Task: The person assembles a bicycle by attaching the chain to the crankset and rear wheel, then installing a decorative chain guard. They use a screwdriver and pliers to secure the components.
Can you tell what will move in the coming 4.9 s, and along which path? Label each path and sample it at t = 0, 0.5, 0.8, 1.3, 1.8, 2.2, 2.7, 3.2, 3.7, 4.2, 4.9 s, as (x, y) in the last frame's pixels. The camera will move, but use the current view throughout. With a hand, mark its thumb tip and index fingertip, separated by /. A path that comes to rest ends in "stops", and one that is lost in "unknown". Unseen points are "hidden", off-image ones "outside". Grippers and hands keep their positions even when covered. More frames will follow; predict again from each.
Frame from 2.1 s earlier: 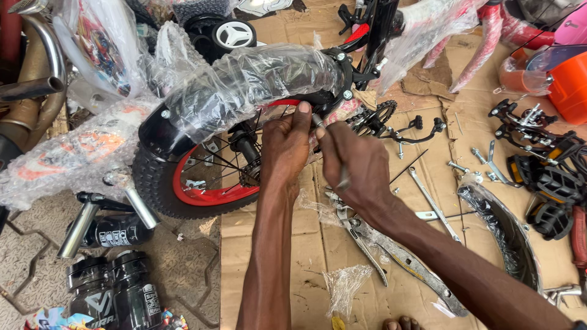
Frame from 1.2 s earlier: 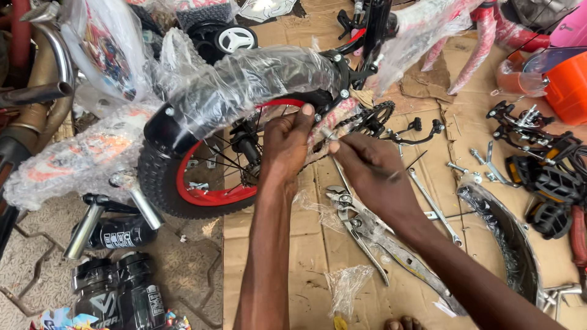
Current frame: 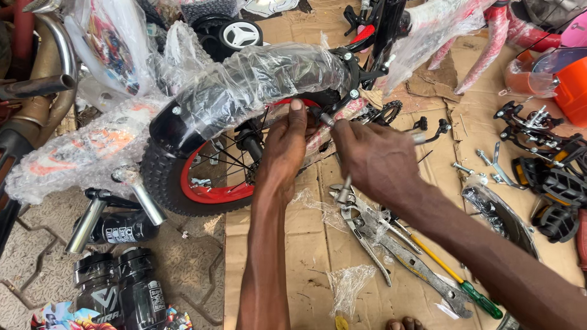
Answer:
Y-shaped socket wrench: (360, 148) (346, 157) (344, 157) (344, 160) (345, 158) (348, 161) (360, 162) (383, 259) stops
black brake caliper: (429, 134) (429, 134) (429, 134) (429, 134) (429, 134) (429, 134) (429, 134) (429, 134) (472, 136) (486, 147) (486, 147)
left hand: (294, 106)/(317, 129) (302, 111)/(320, 119) (308, 107)/(322, 128) (308, 111)/(319, 129) (308, 116)/(318, 135) (313, 131)/(314, 119) (321, 124)/(314, 119) (318, 129)/(310, 122) (319, 126)/(312, 118) (319, 121)/(312, 120) (317, 133)/(311, 125)
right hand: (337, 141)/(350, 139) (334, 154)/(337, 140) (323, 161)/(333, 141) (324, 154)/(334, 145) (325, 150)/(338, 141) (327, 162)/(340, 147) (340, 160)/(355, 150) (394, 227)/(361, 217) (454, 161)/(449, 146) (426, 97)/(415, 101) (463, 17)/(435, 16)

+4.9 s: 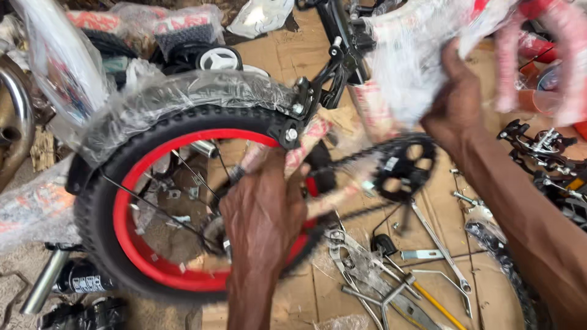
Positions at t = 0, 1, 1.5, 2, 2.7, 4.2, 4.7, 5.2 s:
child's bicycle with red-rimmed wheel: (307, 147) (333, 159) (321, 150) stops
left hand: (294, 176)/(288, 166) (300, 168)/(288, 171) (341, 157)/(331, 152) (359, 191)/(346, 163) (358, 193)/(344, 162) (356, 173)/(343, 166) (357, 174)/(341, 159) (356, 168)/(343, 166)
right hand: (452, 42)/(423, 39) (408, 103)/(405, 119) (404, 138)/(394, 136) (393, 155)/(389, 149) (401, 144)/(393, 151) (393, 156)/(397, 156) (390, 153)/(392, 156) (394, 152)/(400, 162)

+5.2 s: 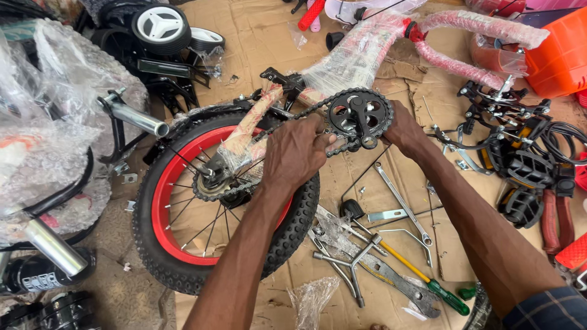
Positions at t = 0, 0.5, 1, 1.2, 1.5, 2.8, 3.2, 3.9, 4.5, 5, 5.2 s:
left hand: (331, 137)/(318, 135) (328, 135)/(314, 133) (324, 131)/(317, 132) (322, 132)/(313, 131) (324, 130)/(315, 132) (321, 135)/(312, 134) (318, 126)/(310, 131) (325, 128)/(318, 136) (335, 131)/(316, 137) (336, 139)/(313, 138) (325, 132)/(313, 130)
right hand: (371, 118)/(377, 128) (377, 120)/(382, 128) (378, 112)/(367, 118) (379, 115)/(365, 113) (369, 136)/(367, 111) (375, 130)/(377, 124) (378, 136)/(382, 132) (382, 123)/(382, 135) (388, 120)/(388, 127) (381, 119)/(373, 121) (386, 140)/(383, 118)

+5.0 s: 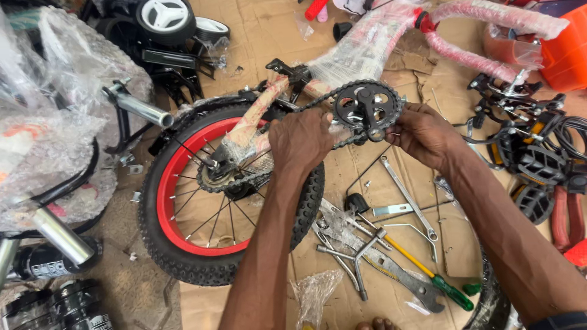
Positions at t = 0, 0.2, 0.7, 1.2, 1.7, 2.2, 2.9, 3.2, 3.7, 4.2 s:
child's bicycle with red-rimmed wheel: (298, 107) (298, 112) (298, 115) (298, 109) (296, 110) (298, 110) (298, 108) (297, 113) (294, 118) (293, 112)
loose black plastic-wrapped mudguard: (491, 280) (491, 280) (491, 280) (491, 280) (491, 280) (491, 280) (491, 280) (491, 280) (491, 280) (510, 251)
left hand: (343, 131)/(319, 130) (331, 124)/(319, 122) (333, 119)/(311, 102) (330, 116)/(315, 105) (329, 117)/(314, 103) (328, 113)/(315, 112) (329, 111)/(313, 112) (332, 109)/(315, 101) (330, 107)/(313, 98) (328, 105)/(307, 102)
right hand: (389, 112)/(381, 114) (394, 133)/(391, 111) (379, 86)/(387, 105) (402, 79)/(383, 105) (360, 137)/(383, 101) (356, 127)/(373, 106) (359, 132)/(379, 105) (358, 133)/(374, 112) (331, 199)/(348, 158) (475, 288)/(466, 273)

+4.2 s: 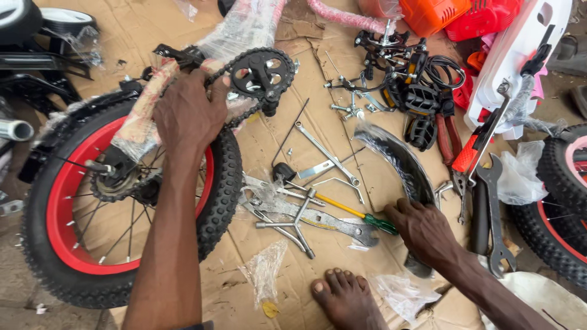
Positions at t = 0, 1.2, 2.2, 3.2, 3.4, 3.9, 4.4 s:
long flat steel spanner: (319, 218) (319, 218) (321, 228) (399, 150) (326, 144) (351, 194) (378, 222)
short green-handled screwdriver: hidden (292, 135) (293, 145) (277, 133) (283, 132) (297, 137) (293, 142)
loose black plastic-wrapped mudguard: (413, 183) (373, 180) stops
left hand: (225, 83)/(204, 84) (280, 151)/(276, 117) (276, 146)/(281, 143) (261, 132)/(263, 128) (261, 134)/(269, 128) (269, 137)/(272, 129) (276, 139)/(264, 135)
right hand: (399, 225)/(390, 214) (296, 143)/(295, 127) (339, 244)/(332, 221) (327, 184)/(351, 171) (332, 177)/(348, 177) (341, 203)/(346, 196) (362, 225)/(359, 211)

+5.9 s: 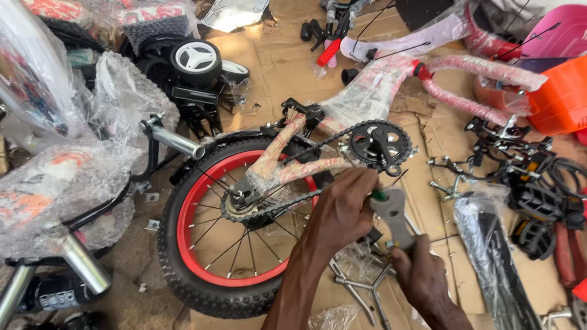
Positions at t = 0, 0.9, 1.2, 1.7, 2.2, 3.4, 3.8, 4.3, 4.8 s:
long flat steel spanner: (399, 229) (401, 245) (417, 257) stops
short green-handled screwdriver: (378, 193) (334, 181) (400, 228) (399, 232) (399, 232) (424, 98) (368, 82) (371, 77) (351, 74)
left hand: (369, 194)/(369, 189) (350, 184)/(340, 166) (404, 229)/(395, 232) (336, 145)/(329, 137) (339, 145)/(334, 136) (345, 120)/(349, 113) (344, 122)/(348, 111) (347, 118)/(347, 115) (349, 112)/(344, 117)
right hand: (408, 262)/(416, 260) (414, 245)/(418, 257) (417, 178)/(427, 160) (395, 162)/(406, 148) (393, 160)/(406, 166) (434, 99)/(434, 95) (371, 75)/(364, 74) (371, 73)/(365, 70) (345, 60)/(344, 57)

